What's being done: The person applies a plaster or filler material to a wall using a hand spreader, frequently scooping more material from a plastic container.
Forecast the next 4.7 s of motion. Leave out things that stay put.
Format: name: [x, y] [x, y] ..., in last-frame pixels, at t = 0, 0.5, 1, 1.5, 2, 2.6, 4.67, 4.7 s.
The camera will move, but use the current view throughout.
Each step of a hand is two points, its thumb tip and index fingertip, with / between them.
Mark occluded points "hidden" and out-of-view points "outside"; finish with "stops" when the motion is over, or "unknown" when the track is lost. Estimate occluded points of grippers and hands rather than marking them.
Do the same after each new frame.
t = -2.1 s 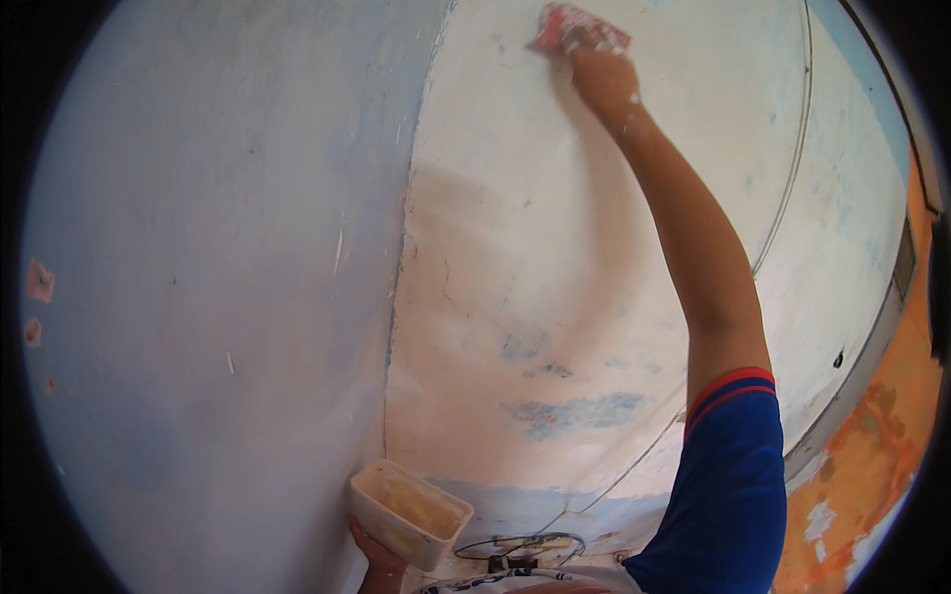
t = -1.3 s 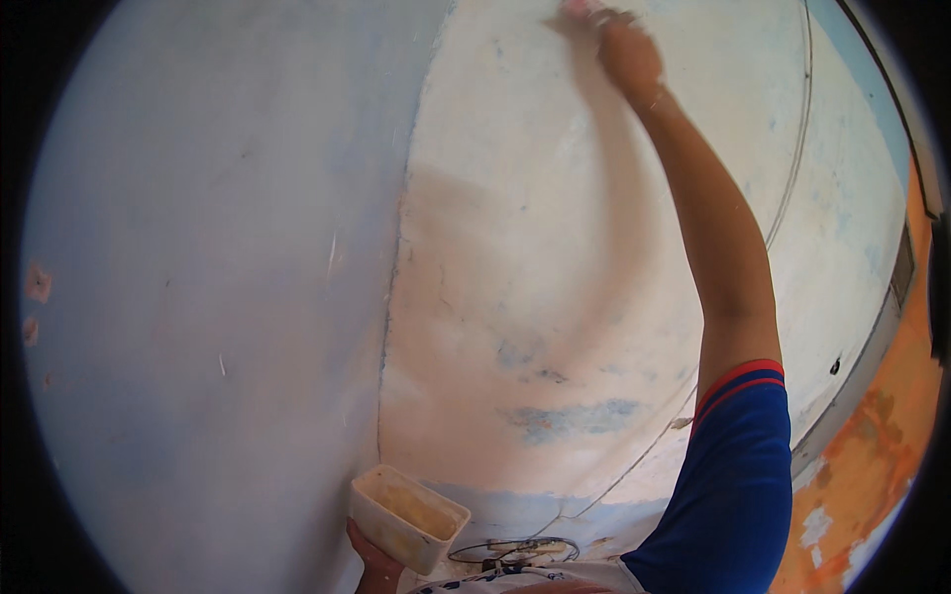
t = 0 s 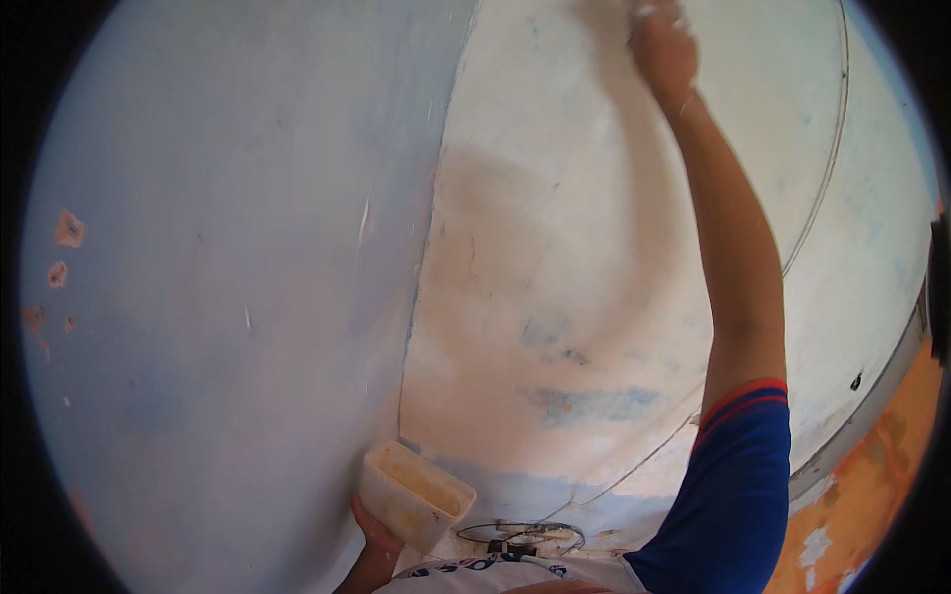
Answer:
red plastic putty spreader: [642, 6] outside outside [573, 20] [594, 1] [636, 12] [546, 43] [571, 11]
right hand: [601, 32]/[602, 16] [597, 24]/[593, 3] [607, 24]/[609, 6] [577, 61]/[564, 36] [585, 26]/[577, 5] [614, 33]/[611, 9] [585, 66]/[564, 43] [601, 49]/[585, 29]

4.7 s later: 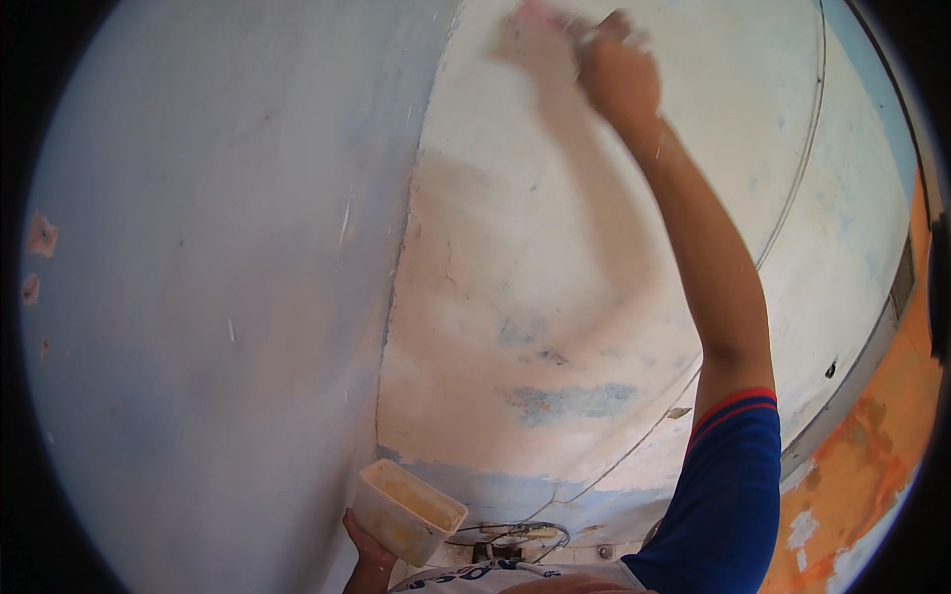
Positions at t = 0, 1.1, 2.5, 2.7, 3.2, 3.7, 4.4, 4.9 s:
red plastic putty spreader: [556, 19] [616, 16] [478, 243] [446, 377] [495, 433] [635, 462] [608, 501] [621, 510]
translucent rectangular plastic container: [407, 512] [413, 512] [414, 504] [407, 511] [401, 500] [493, 500] [571, 508] [594, 511]
left hand: [345, 510]/[376, 489] [354, 509]/[383, 489] [354, 508]/[382, 484] [348, 510]/[377, 487] [333, 492]/[364, 467] [422, 477]/[454, 447] [517, 513]/[511, 460] [534, 535]/[549, 468]
right hand: [584, 58]/[568, 38] [613, 37]/[607, 10] [487, 264]/[469, 243] [467, 378]/[443, 365] [522, 432]/[519, 413] [651, 485]/[667, 468] [627, 510]/[629, 500] [631, 520]/[631, 513]

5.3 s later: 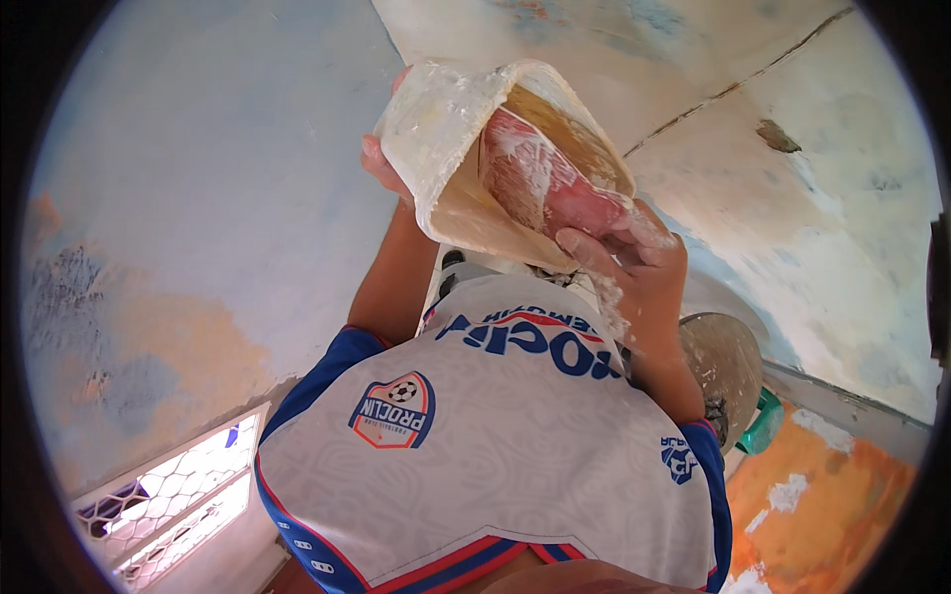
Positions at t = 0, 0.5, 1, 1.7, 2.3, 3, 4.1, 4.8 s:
red plastic putty spreader: [547, 181] [562, 158] [585, 123] [480, 97] [483, 95] [505, 39] [480, 2] [461, 21]
translucent rectangular plastic container: [502, 163] [475, 168] [487, 167] [423, 114] [431, 115] [436, 142] [432, 64] [439, 68]
left hand: [353, 140]/[425, 67] [371, 151]/[423, 110] [405, 149]/[452, 123] [358, 108]/[402, 88] [371, 99]/[415, 84] [378, 121]/[422, 109] [372, 61]/[413, 36] [369, 61]/[416, 41]
right hand: [566, 236]/[575, 213] [585, 213]/[589, 171] [581, 165]/[600, 140] [489, 127]/[500, 101] [487, 124]/[502, 103] [498, 69]/[525, 44] [475, 32]/[495, 8] [461, 57]/[484, 31]

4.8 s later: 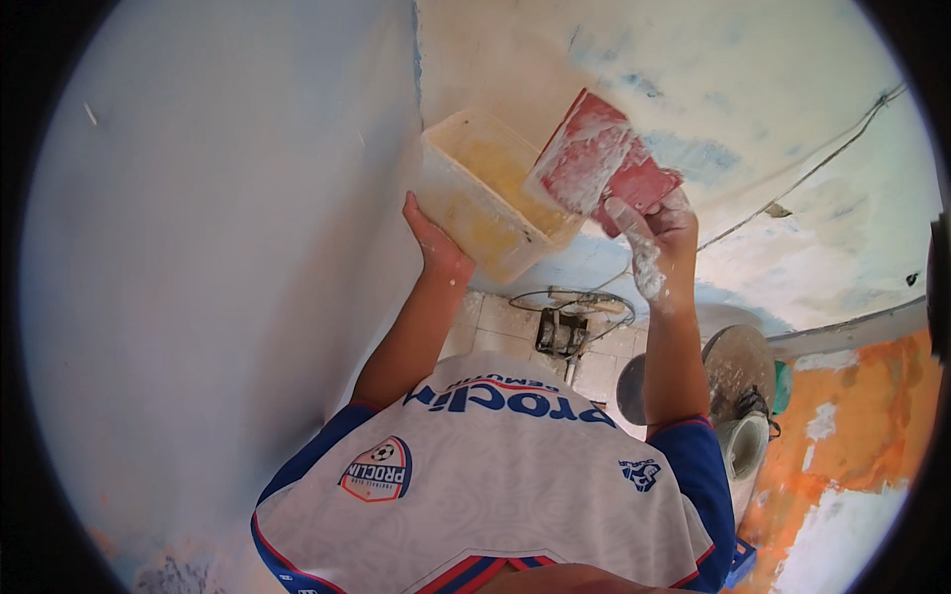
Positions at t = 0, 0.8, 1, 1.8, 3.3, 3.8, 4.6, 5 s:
red plastic putty spreader: [599, 160] [603, 217] [632, 256] [669, 305] [707, 21] hidden outside outside
translucent rectangular plastic container: [493, 193] [566, 289] [581, 296] [605, 283] [513, 286] [492, 283] stops
left hand: [410, 190]/[453, 162] [498, 207]/[550, 216] [518, 216]/[566, 225] [544, 247]/[583, 246] [438, 265]/[487, 247] [416, 279]/[466, 254] [428, 273]/[478, 255] unknown
right hand: [613, 203]/[624, 173] [638, 220]/[616, 201] [666, 252]/[640, 231] [706, 290]/[660, 267] [735, 60]/[726, 25] unknown

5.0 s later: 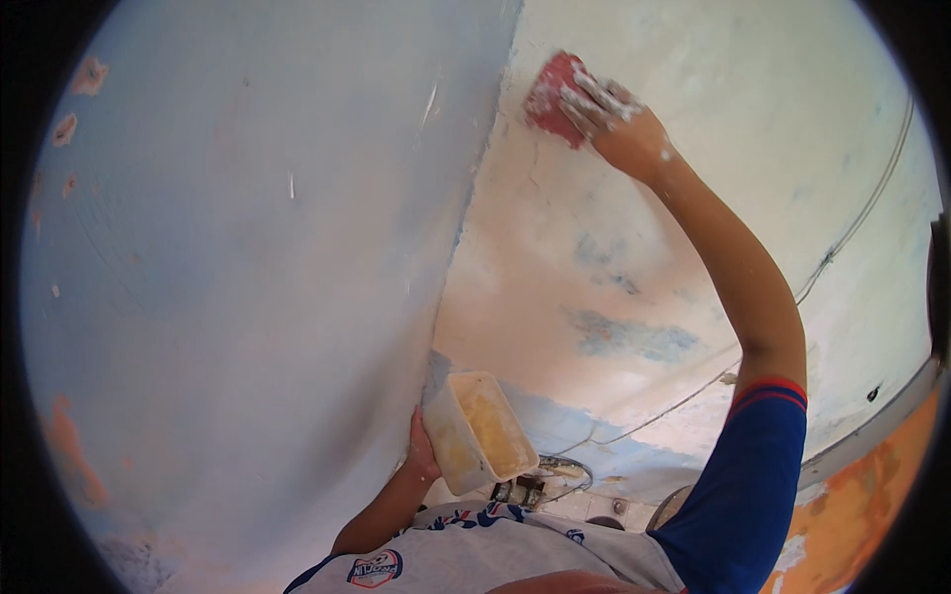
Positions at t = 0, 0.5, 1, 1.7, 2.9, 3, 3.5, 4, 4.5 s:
red plastic putty spreader: [562, 98] [573, 94] [556, 82] [559, 81] [541, 74] [557, 77] [558, 62] [560, 78] [582, 77]
right hand: [593, 125]/[569, 102] [598, 120]/[573, 95] [587, 96]/[563, 72] [582, 94]/[559, 69] [563, 90]/[547, 63] [568, 94]/[554, 67] [591, 73]/[558, 49] [593, 95]/[562, 73] [592, 85]/[575, 59]

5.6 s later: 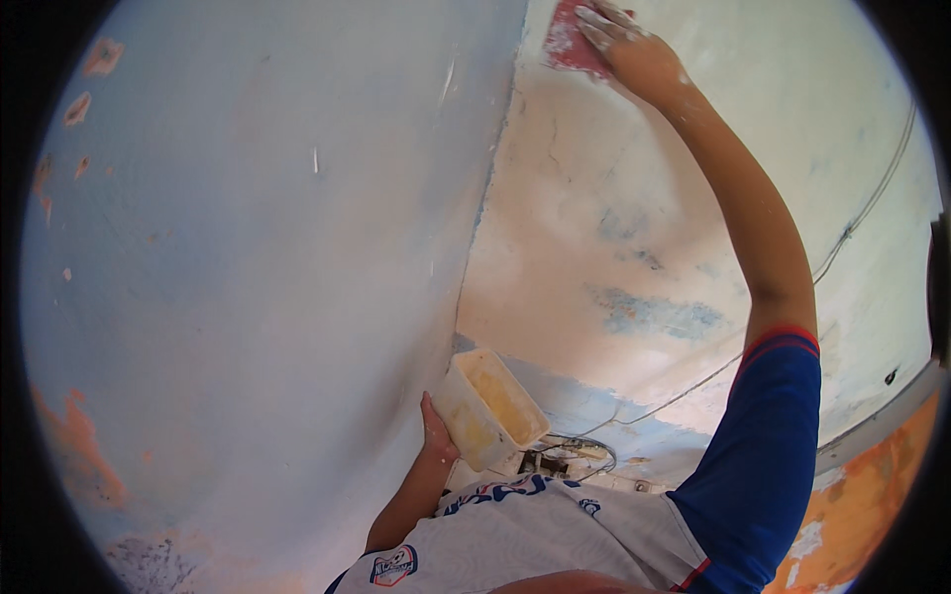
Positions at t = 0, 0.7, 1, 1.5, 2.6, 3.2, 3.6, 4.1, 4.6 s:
red plastic putty spreader: [581, 39] [669, 96] [564, 53] [628, 84] [670, 190] [655, 372] [679, 448] [705, 462] [731, 447]
translucent rectangular plastic container: [489, 408] [498, 411] [505, 412] [491, 420] [485, 403] [506, 390] [588, 437] [663, 466] [699, 446]
left hand: [425, 392]/[466, 380] [439, 392]/[480, 384] [444, 389]/[487, 383] [431, 402]/[471, 393] [427, 388]/[462, 377] [430, 366]/[471, 341] [500, 405]/[546, 374] [609, 458]/[630, 394] [661, 435]/[684, 374]
right hand: [609, 48]/[587, 25] [690, 118]/[685, 82] [587, 73]/[585, 41] [642, 106]/[631, 68] [683, 215]/[685, 177] [663, 392]/[676, 358] [695, 470]/[700, 454] [716, 481]/[718, 473] [735, 464]/[737, 454]

